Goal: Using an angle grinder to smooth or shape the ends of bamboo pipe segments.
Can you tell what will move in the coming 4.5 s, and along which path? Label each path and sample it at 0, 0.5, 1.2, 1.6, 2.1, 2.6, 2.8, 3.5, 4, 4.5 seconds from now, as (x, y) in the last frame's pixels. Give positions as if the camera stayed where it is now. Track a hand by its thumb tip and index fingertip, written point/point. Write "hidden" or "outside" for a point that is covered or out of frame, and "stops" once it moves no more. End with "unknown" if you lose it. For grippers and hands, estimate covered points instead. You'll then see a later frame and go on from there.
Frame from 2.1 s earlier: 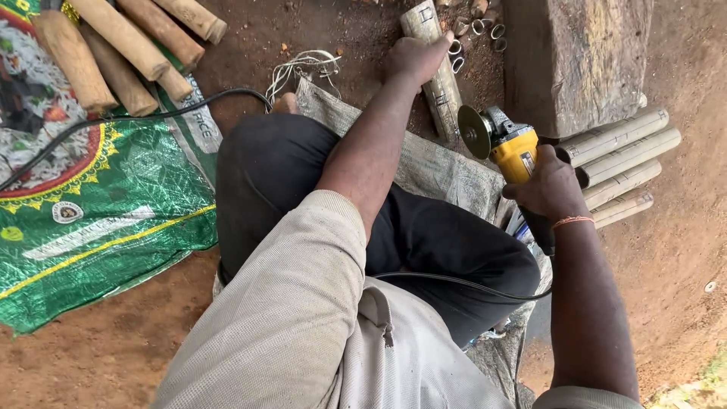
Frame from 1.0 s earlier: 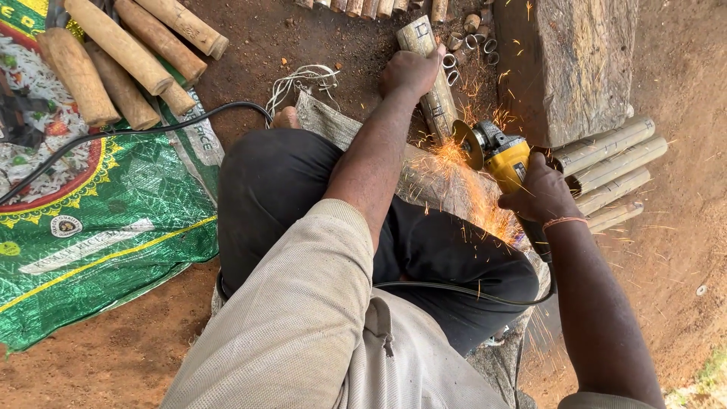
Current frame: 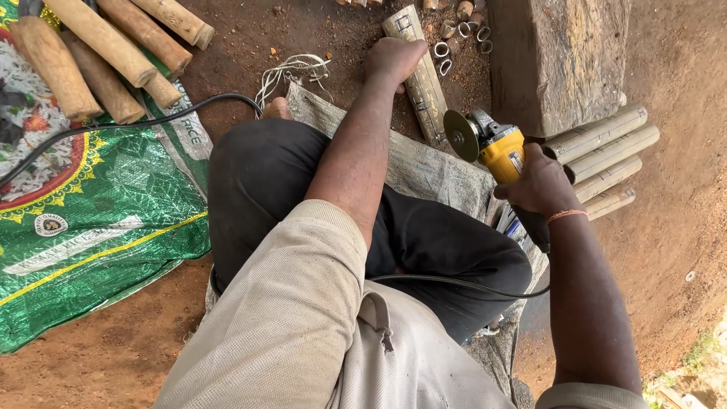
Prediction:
left hand: (423, 48)/(407, 53) (422, 50)/(406, 60) (422, 49)/(408, 63) (423, 47)/(406, 60) (425, 48)/(406, 57) (424, 49)/(411, 61) (424, 50)/(411, 63) (420, 52)/(410, 67) (426, 44)/(417, 62) (432, 40)/(412, 61)

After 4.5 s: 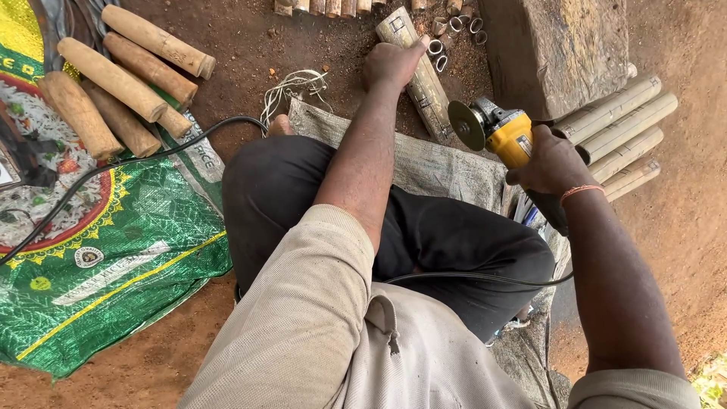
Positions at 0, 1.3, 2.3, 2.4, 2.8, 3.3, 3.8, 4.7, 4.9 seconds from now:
yellow and black angle grinder: (513, 142) (587, 195) (584, 177) (585, 174) (579, 175) (583, 165) (581, 160) (526, 68) (498, 35)
beige pipe segment with black markings: (419, 77) (414, 67) (404, 63) (402, 59) (407, 50) (413, 40) (417, 32) (433, 52) (433, 52)
left hand: (422, 44)/(407, 67) outside (385, 64)/(416, 45) (382, 64)/(409, 46) (389, 57)/(417, 44) (396, 54)/(422, 39) (397, 49)/(425, 33) (546, 91)/(525, 105) (510, 49)/(505, 63)
right hand: (507, 182)/(536, 142) (577, 208)/(565, 179) (589, 186)/(567, 163) (588, 187)/(568, 162) (582, 183)/(562, 158) (583, 179)/(565, 155) (580, 173)/(561, 148) (514, 99)/(537, 71) (501, 69)/(522, 47)

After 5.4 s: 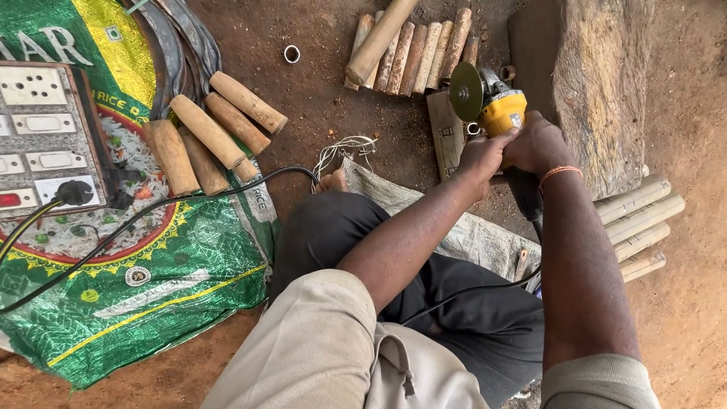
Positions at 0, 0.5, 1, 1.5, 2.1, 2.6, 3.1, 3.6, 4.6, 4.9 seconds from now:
yellow and black angle grinder: (504, 117) (500, 117) (498, 115) (498, 117) (501, 115) (510, 115) (500, 120) (494, 121) stops
left hand: (516, 132)/(507, 144) (510, 130)/(504, 143) (509, 129)/(504, 142) (510, 128)/(502, 142) (507, 129)/(499, 137) (519, 136)/(497, 136) (510, 134)/(504, 144) (505, 133)/(503, 149) (498, 135)/(502, 151) (497, 136)/(498, 148)
right hand: (505, 150)/(527, 130) (499, 152)/(525, 130) (497, 152)/(523, 129) (501, 151)/(524, 129) (501, 150)/(517, 131) (504, 156)/(529, 129) (499, 158)/(521, 135) (493, 162)/(516, 137) (490, 162)/(517, 138) (487, 163)/(513, 138)

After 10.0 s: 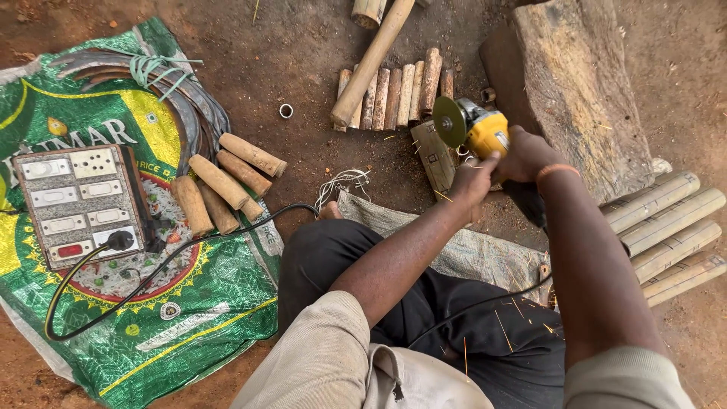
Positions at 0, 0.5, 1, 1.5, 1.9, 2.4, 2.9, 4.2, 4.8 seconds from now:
yellow and black angle grinder: (488, 137) (535, 220) (518, 230) (516, 228) stops
left hand: (495, 153)/(496, 160) (549, 240)/(541, 239) (528, 243)/(524, 251) (525, 240)/(521, 248) (524, 237)/(523, 246) (522, 238)/(523, 248) (522, 235)/(526, 247) stops
right hand: (500, 171)/(518, 143) (537, 259)/(561, 226) (523, 261)/(546, 234) stops

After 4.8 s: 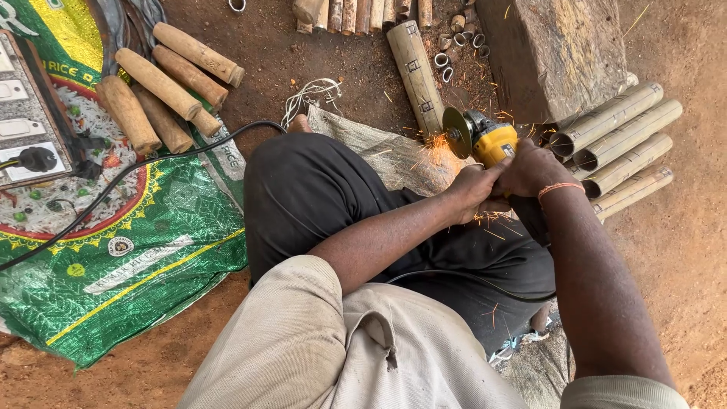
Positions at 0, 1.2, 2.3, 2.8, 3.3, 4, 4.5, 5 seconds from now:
yellow and black angle grinder: (496, 149) (520, 153) (556, 186) (528, 170) (510, 159) (500, 153) (522, 153) (525, 146)
beige pipe segment with black markings: (419, 81) (419, 81) (429, 83) (421, 81) (423, 82) (447, 113) stops
left hand: (509, 160)/(509, 175) (502, 170)/(501, 180) (417, 70)/(387, 62) (413, 72)/(394, 63) (405, 55)/(383, 63) (507, 176)/(505, 176) (515, 177)/(512, 169) (526, 171)/(527, 165)
right hand: (502, 185)/(526, 156) (507, 194)/(538, 169) (535, 210)/(550, 177) (512, 198)/(538, 166) (499, 197)/(530, 157) (493, 183)/(526, 155) (495, 184)/(537, 157) (511, 181)/(549, 150)

